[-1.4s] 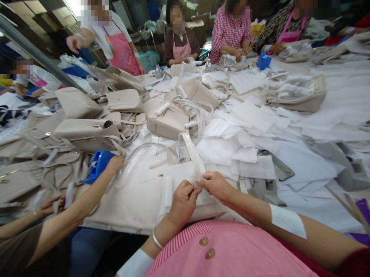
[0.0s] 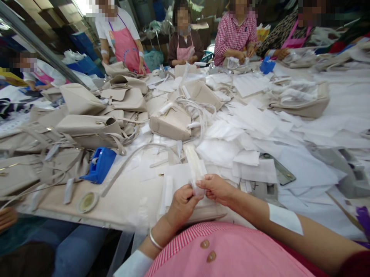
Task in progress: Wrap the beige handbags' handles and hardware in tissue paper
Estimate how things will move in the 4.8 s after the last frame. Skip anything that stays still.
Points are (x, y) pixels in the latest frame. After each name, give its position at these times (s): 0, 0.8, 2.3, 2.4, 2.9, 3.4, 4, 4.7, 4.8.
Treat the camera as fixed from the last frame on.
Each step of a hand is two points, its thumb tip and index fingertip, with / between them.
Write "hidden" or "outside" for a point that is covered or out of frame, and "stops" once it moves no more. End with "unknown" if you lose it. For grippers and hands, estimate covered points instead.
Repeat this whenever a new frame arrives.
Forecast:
beige handbag with tissue-wrapped handles: (191, 196) (192, 197) (193, 194) (193, 194) (192, 192) (190, 193) (190, 191) stops
left hand: (202, 195)/(199, 201) (199, 189)/(197, 195) (192, 174)/(191, 181) (189, 170)/(191, 178) (193, 171)/(193, 177) (193, 173)/(194, 179) (191, 171)/(192, 178) (185, 168)/(185, 175) (182, 166)/(182, 173)
right hand: (196, 182)/(203, 186) (194, 183)/(200, 187) (190, 170)/(194, 174) (190, 173)/(194, 177) (195, 160)/(194, 161) (184, 164)/(186, 165) (195, 157)/(190, 154) (200, 170)/(200, 168) (202, 182)/(205, 181)

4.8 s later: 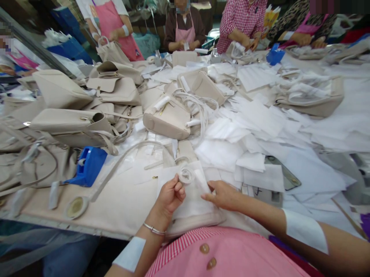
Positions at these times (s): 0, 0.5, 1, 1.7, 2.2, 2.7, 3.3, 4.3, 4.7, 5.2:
beige handbag with tissue-wrapped handles: (190, 202) (193, 209) (176, 212) (171, 210) (170, 205) (171, 203) (171, 206) stops
small white tissue strip: hidden hidden hidden hidden hidden hidden hidden (213, 207) (220, 200) (230, 191)
short flat beige strip: hidden hidden hidden hidden hidden hidden hidden hidden (229, 201) (242, 216)
left hand: (181, 174)/(181, 182) (186, 181)/(184, 190) (201, 198)/(193, 201) (200, 207)/(197, 203) (199, 204)/(194, 203) (199, 206)/(193, 200) (197, 205)/(193, 210) stops
right hand: (203, 192)/(206, 190) (214, 211)/(215, 207) (195, 200)/(198, 205) (199, 199)/(199, 198) (195, 189)/(194, 180) (195, 190)/(196, 181) (248, 206)/(247, 203) (224, 202)/(222, 205) (225, 194)/(223, 194) (224, 192)/(223, 188)

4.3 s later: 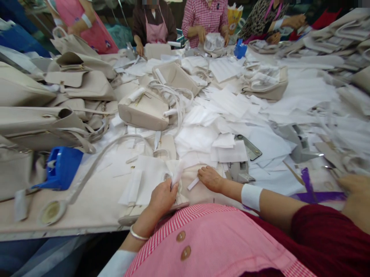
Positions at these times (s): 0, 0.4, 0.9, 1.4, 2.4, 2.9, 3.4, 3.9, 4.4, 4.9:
small white tissue strip: (193, 184) (198, 176) (204, 166) (195, 174) (171, 174) (171, 174) (172, 174) (174, 176) stops
short flat beige strip: hidden (204, 175) (214, 183) (203, 187) (185, 190) (176, 191) (181, 191) (182, 189) stops
right hand: (201, 178)/(201, 181) (201, 169)/(199, 171) (199, 167)/(199, 165) (193, 179)/(190, 170) (185, 177)/(185, 183) (174, 183)/(170, 182) (173, 183)/(170, 181) (175, 181)/(176, 184) (169, 184)/(169, 180) (171, 182)/(169, 176)

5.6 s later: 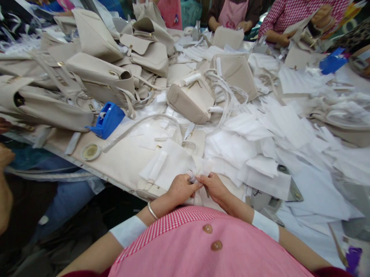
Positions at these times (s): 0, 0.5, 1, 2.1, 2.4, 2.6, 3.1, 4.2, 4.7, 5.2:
right hand: (197, 178)/(194, 176) (205, 184)/(204, 186) (206, 188)/(201, 179) (193, 175)/(190, 177) (195, 175)/(193, 178) (194, 175)/(196, 179) (192, 179)/(196, 179) (195, 178)/(194, 178) stops

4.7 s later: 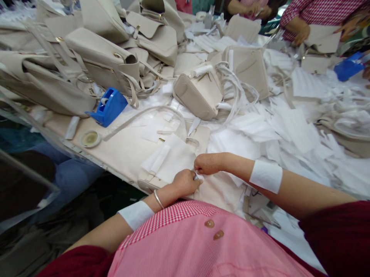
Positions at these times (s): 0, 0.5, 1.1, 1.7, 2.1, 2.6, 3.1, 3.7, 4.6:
beige handbag with tissue-wrapped handles: (172, 163) (172, 162) (173, 162) (173, 163) (172, 165) (172, 163) (175, 158) (172, 164) (174, 172)
left hand: (201, 181)/(195, 183) (201, 183)/(196, 182) (201, 181)/(196, 183) (199, 182)/(195, 186) (203, 180)/(196, 185) (206, 179)/(199, 181) (198, 181)/(193, 177) (197, 184)/(194, 181) (196, 187)/(187, 189)
right hand: (199, 173)/(198, 175) (200, 172)/(198, 174) (202, 178)/(199, 179) (203, 183)/(197, 177) (206, 185)/(200, 179) (308, 229)/(297, 223) (282, 220)/(280, 220) (273, 228)/(272, 233) (198, 181)/(200, 187)

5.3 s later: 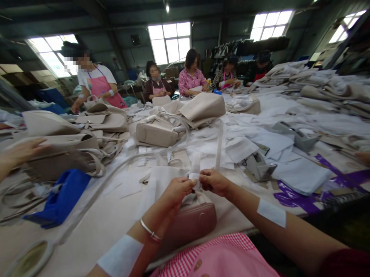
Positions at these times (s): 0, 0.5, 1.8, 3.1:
long beige shoulder strap in translucent sleeve: (119, 168) (119, 168) (88, 170) (135, 186)
left hand: (199, 181)/(198, 187) (201, 181)/(198, 190) (104, 152)/(104, 155) (144, 138)/(154, 144)
right hand: (199, 176)/(202, 180) (193, 184)/(196, 184) (193, 170)/(192, 161) (144, 184)/(149, 187)

